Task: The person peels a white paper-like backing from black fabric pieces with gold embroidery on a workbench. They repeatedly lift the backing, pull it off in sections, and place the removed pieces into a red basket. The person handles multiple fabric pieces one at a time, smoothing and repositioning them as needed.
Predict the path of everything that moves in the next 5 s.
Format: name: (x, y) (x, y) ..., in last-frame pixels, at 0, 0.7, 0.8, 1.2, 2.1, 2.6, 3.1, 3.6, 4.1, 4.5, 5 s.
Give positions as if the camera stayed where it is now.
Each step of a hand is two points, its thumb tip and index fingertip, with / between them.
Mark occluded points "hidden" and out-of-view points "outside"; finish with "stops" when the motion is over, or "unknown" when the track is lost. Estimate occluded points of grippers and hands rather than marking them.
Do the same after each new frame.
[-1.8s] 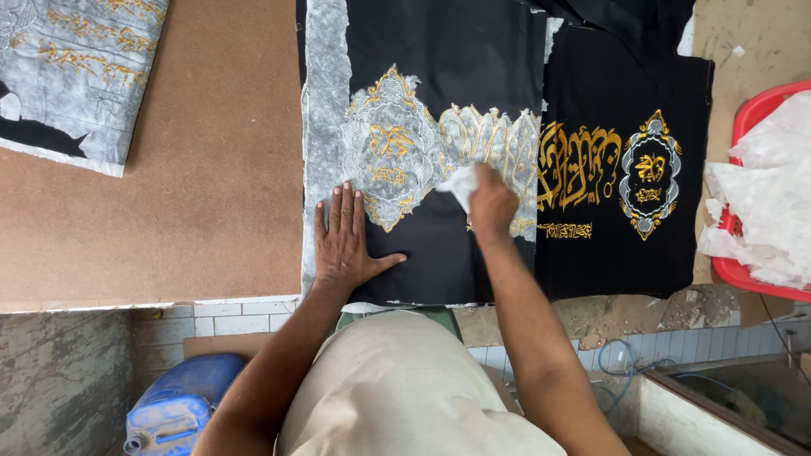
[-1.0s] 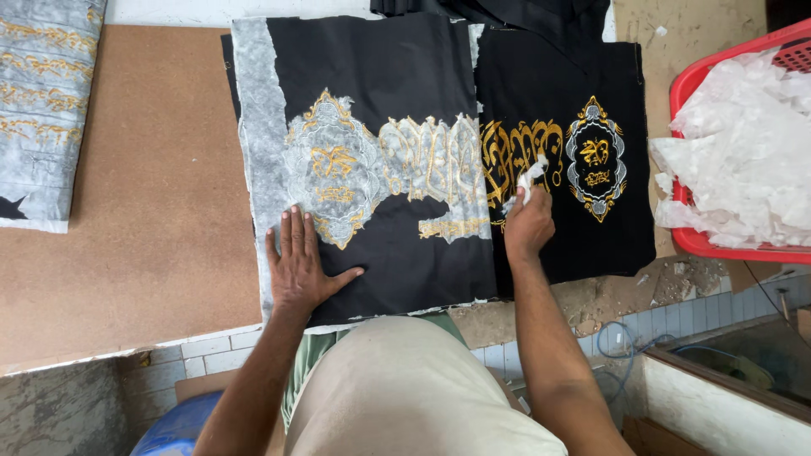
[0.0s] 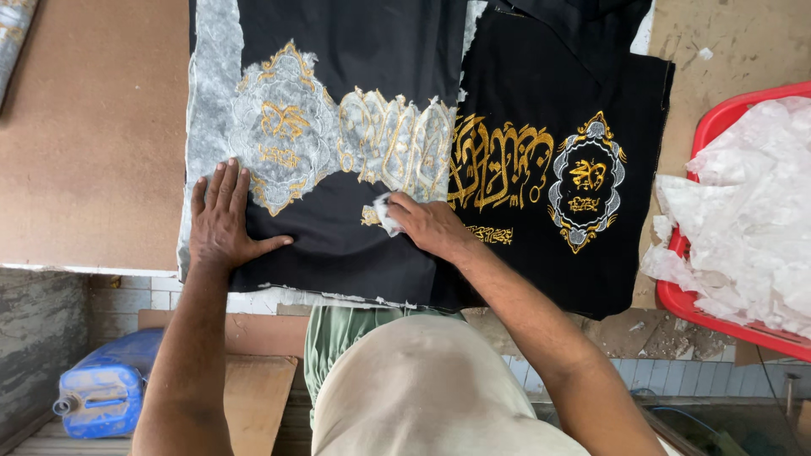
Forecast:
black fabric piece with gold embroidery: (336, 146) (330, 142) (332, 141) (333, 150) (330, 147) (328, 144) (281, 126) (265, 125) (259, 117) (275, 111) (260, 108)
crumpled white backing scrap: (388, 214) (562, 231) (630, 230) hidden hidden hidden hidden hidden hidden hidden hidden
long white backing strip: (213, 101) (213, 101) (213, 101) (213, 101) (213, 101) (213, 101) (213, 101) (205, 98) (181, 94) (197, 85) (212, 71)
left hand: (291, 246)/(240, 168) (290, 245)/(240, 168) (291, 245)/(240, 168) (292, 244)/(242, 169) (292, 244)/(244, 169) (274, 242)/(237, 210) (218, 303)/(206, 289) (200, 289)/(184, 272) (213, 266)/(192, 252) (210, 267)/(196, 255) (202, 265)/(190, 251)
right hand: (395, 228)/(394, 210) (572, 234)/(577, 234) (627, 234)/(642, 231) (458, 240)/(479, 213) (609, 245)/(624, 226) (339, 291)/(328, 262) (214, 273)/(179, 246) (198, 209)/(192, 203) (170, 236)/(156, 227) (166, 186)/(156, 176) (184, 140)/(169, 119)

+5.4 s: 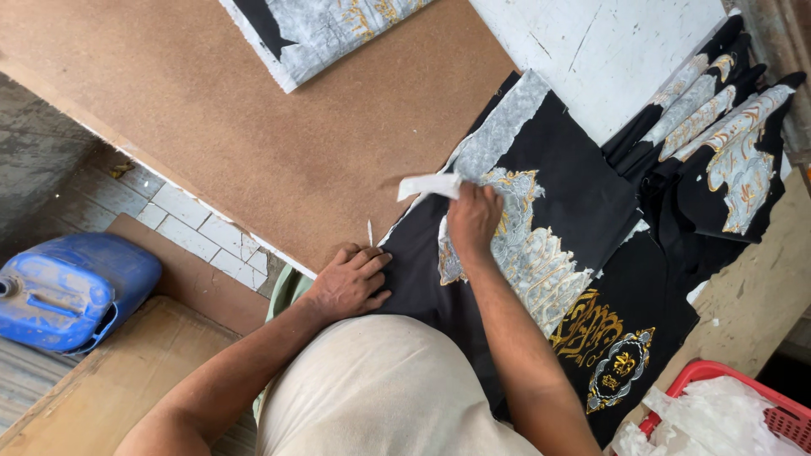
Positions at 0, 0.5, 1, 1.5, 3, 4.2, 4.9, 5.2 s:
black fabric piece with gold embroidery: (526, 228) (532, 226) (535, 229) (519, 243) (505, 242) (554, 239) (553, 236) (584, 295)
long white backing strip: (463, 171) (480, 132) (497, 66) (740, 74) (610, 196) outside hidden hidden
black fabric piece with gold embroidery: hidden hidden hidden hidden hidden (464, 265) (481, 275) (493, 260)
left hand: (387, 298)/(375, 281) (429, 259)/(427, 230) (446, 243)/(429, 224) (448, 243)/(430, 224) (453, 244)/(438, 227) (449, 281)/(434, 245) (470, 298)/(445, 255) (464, 296)/(437, 251)
right hand: (451, 189)/(461, 186) (511, 140)/(520, 129) (529, 83)/(534, 62) (721, 84)/(740, 80) (590, 203)/(587, 215) (695, 441)/(713, 452) (599, 292)/(661, 278) (659, 368)/(673, 365)

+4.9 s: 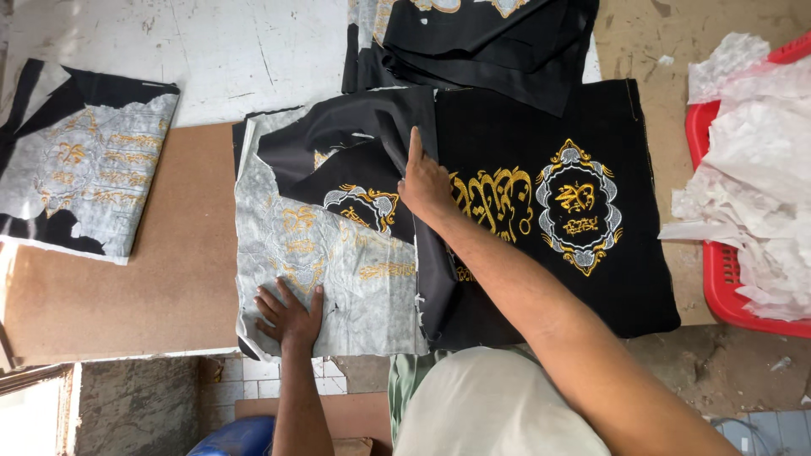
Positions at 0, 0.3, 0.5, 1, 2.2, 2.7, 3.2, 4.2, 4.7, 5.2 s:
black fabric piece with gold embroidery: (374, 177) (447, 189) (525, 209) (516, 214) (484, 214) stops
black fabric piece with gold embroidery: (323, 260) (332, 241) (334, 228) (336, 223) (321, 239) (316, 236) (313, 237) (314, 239) (322, 239) (309, 242)
white backing sheet: (327, 266) (327, 266) (327, 266) (327, 266) (325, 232) (320, 229) (317, 230) (328, 230) stops
left hand: (323, 284)/(272, 273) (323, 286)/(273, 275) (322, 288)/(273, 276) (327, 288)/(277, 277) (232, 304)/(253, 295) (251, 336)/(232, 316) (254, 337)/(242, 323) (253, 344)/(251, 334) (272, 339)/(266, 311) (265, 338)/(254, 307)
right hand: (396, 184)/(418, 124) (524, 182)/(535, 166) (621, 261)/(641, 248) (669, 305)/(684, 301) (292, 361)/(287, 347) (298, 335)/(310, 330) (273, 336)/(287, 326) (285, 304)/(294, 294) (298, 344)/(300, 341) (326, 300)/(336, 289)

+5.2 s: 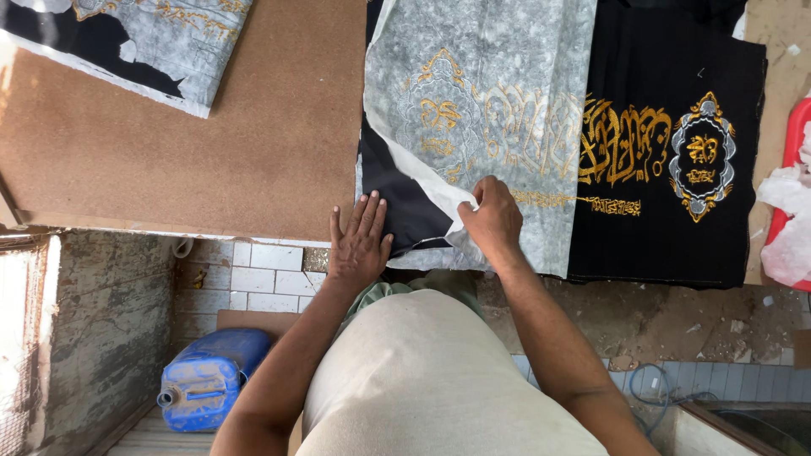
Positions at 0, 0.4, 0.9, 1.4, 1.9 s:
left hand: (389, 235)/(381, 199) (396, 247)/(392, 206) (408, 238)/(390, 200) (422, 233)/(402, 190) (419, 237)/(400, 190)
right hand: (461, 207)/(479, 196) (441, 255)/(456, 211) (469, 252)/(501, 201) (536, 250)/(563, 218) (558, 265)/(578, 250)

